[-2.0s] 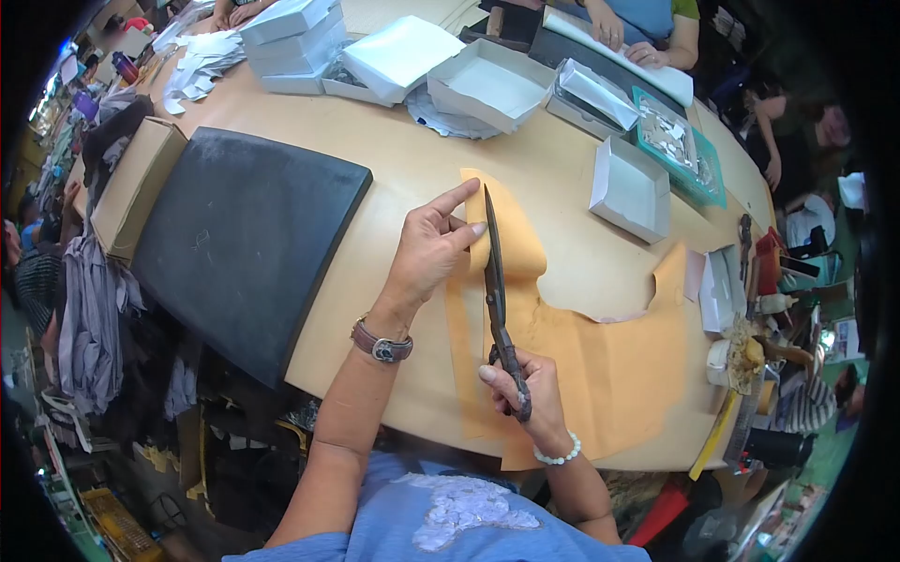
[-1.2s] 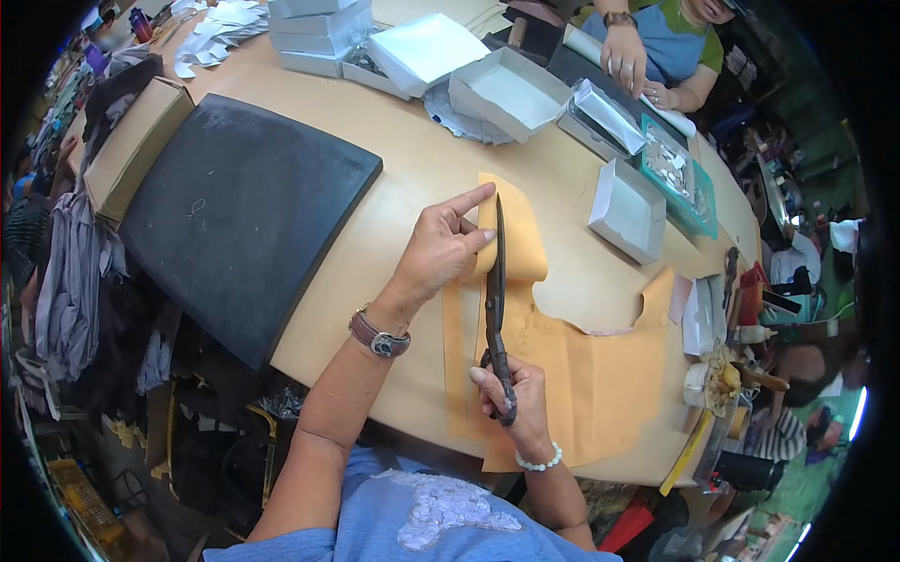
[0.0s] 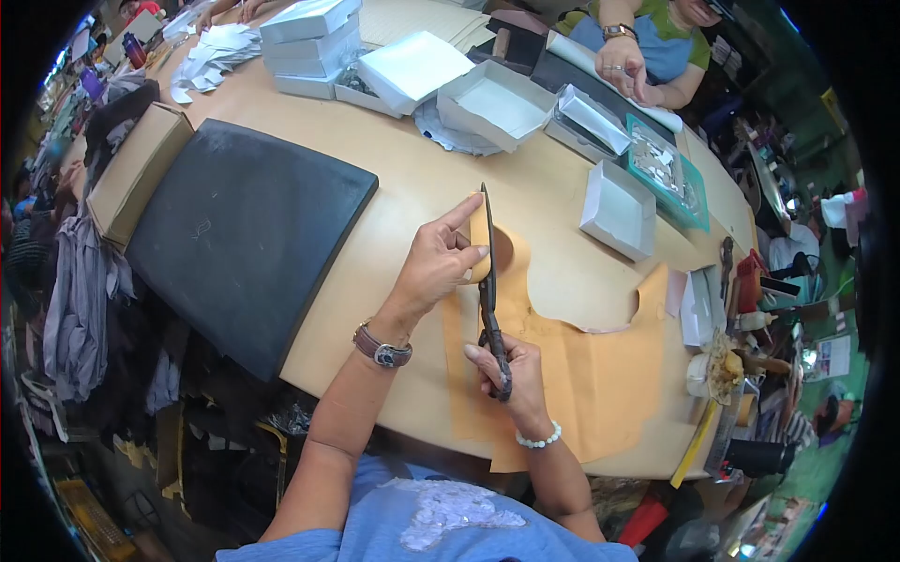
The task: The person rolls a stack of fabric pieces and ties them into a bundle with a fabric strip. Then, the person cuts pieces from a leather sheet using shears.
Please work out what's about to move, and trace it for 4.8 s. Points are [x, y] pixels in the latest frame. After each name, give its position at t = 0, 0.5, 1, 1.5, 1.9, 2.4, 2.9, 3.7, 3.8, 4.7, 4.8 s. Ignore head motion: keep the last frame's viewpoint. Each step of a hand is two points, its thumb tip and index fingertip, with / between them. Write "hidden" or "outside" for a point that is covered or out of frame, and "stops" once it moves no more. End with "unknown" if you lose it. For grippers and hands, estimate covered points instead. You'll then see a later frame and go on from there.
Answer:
large black shears: [488, 295] [612, 356] [638, 377] stops
narrow leather strip: [453, 306] [459, 322] [628, 361] [633, 354] [584, 336] [547, 297] [543, 299] [544, 300] [554, 307] [554, 372] [547, 378]
left hand: [483, 250]/[474, 198] [501, 260]/[499, 227] [612, 368]/[612, 363] [525, 336]/[520, 339] [553, 287]/[551, 272] [538, 293]/[540, 266] [534, 296]/[536, 266] [545, 297]/[535, 259] [537, 288]/[531, 248] [472, 332]/[463, 272] [484, 349]/[479, 287]
right hand: [467, 347]/[483, 365] [580, 401]/[590, 412] [625, 369]/[623, 349] [724, 377]/[717, 372] [682, 312]/[673, 312] [564, 300]/[555, 300] [558, 302]/[552, 300] [559, 307]/[553, 304] [567, 329]/[566, 327] [620, 410]/[640, 390] [596, 421]/[618, 397]

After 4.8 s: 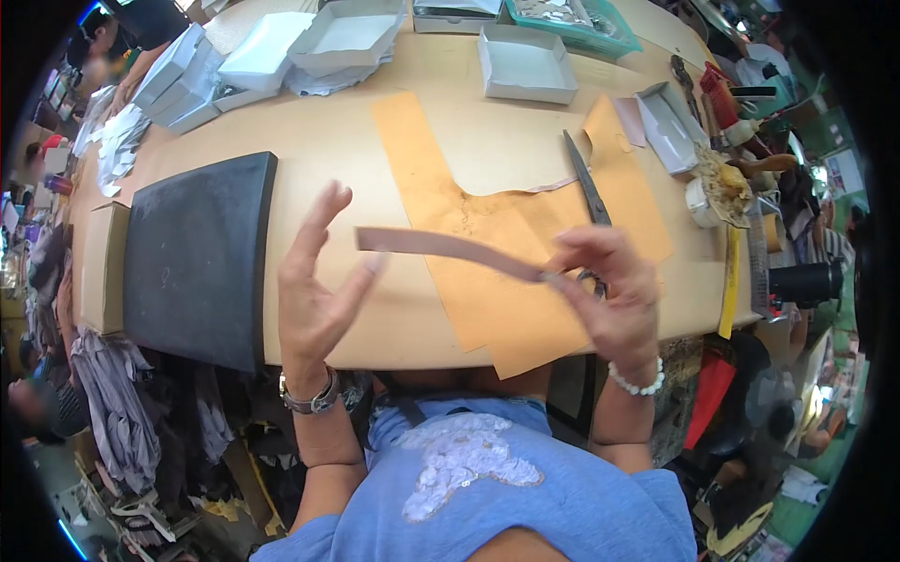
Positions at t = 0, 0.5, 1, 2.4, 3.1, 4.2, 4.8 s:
large black shears: [598, 211] [598, 211] [603, 217] [495, 344] [530, 314] [520, 193] [454, 61]
narrow leather strip: [457, 247] [494, 297] [413, 246] [391, 245] [434, 255] [364, 271] [345, 268]
left hand: [375, 246]/[336, 188] [490, 302]/[493, 304] [428, 200]/[454, 215] [407, 207]/[432, 210] [437, 244]/[453, 248] [350, 283]/[361, 279] [332, 279]/[346, 271]
right hand: [551, 278]/[557, 237] [566, 289]/[575, 251] [601, 275]/[613, 266] [573, 422]/[527, 410] [516, 390]/[521, 370] [505, 272]/[529, 266] [489, 110]/[489, 95]

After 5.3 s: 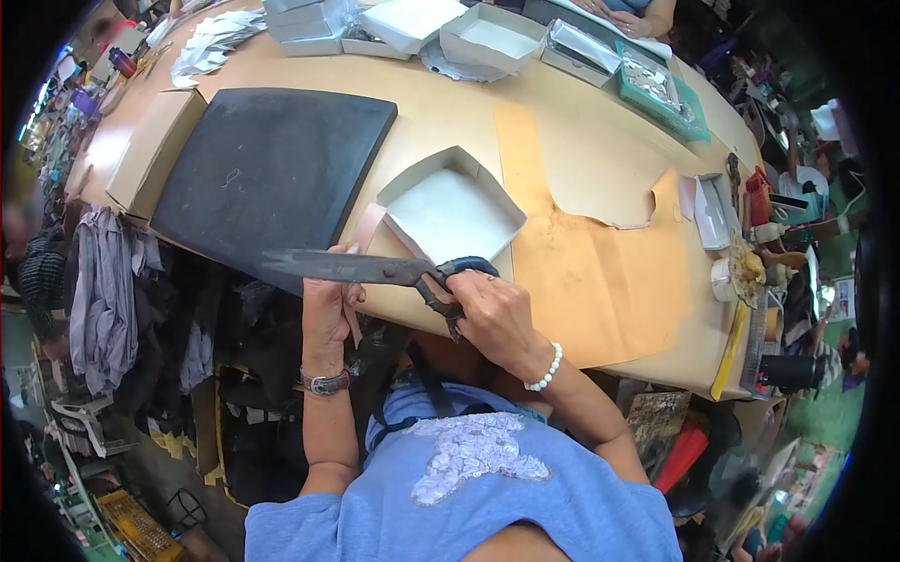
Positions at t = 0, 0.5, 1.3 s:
large black shears: [397, 271] [473, 231] [478, 329]
narrow leather strip: [360, 242] [393, 229] [425, 237]
shallow white cardboard box: [451, 211] [444, 235] [435, 209]
left hand: [348, 251]/[359, 249] [390, 225]/[400, 219] [416, 235]/[423, 232]
right hand: [456, 299]/[456, 288] [450, 301]/[466, 294] [474, 405]/[492, 392]

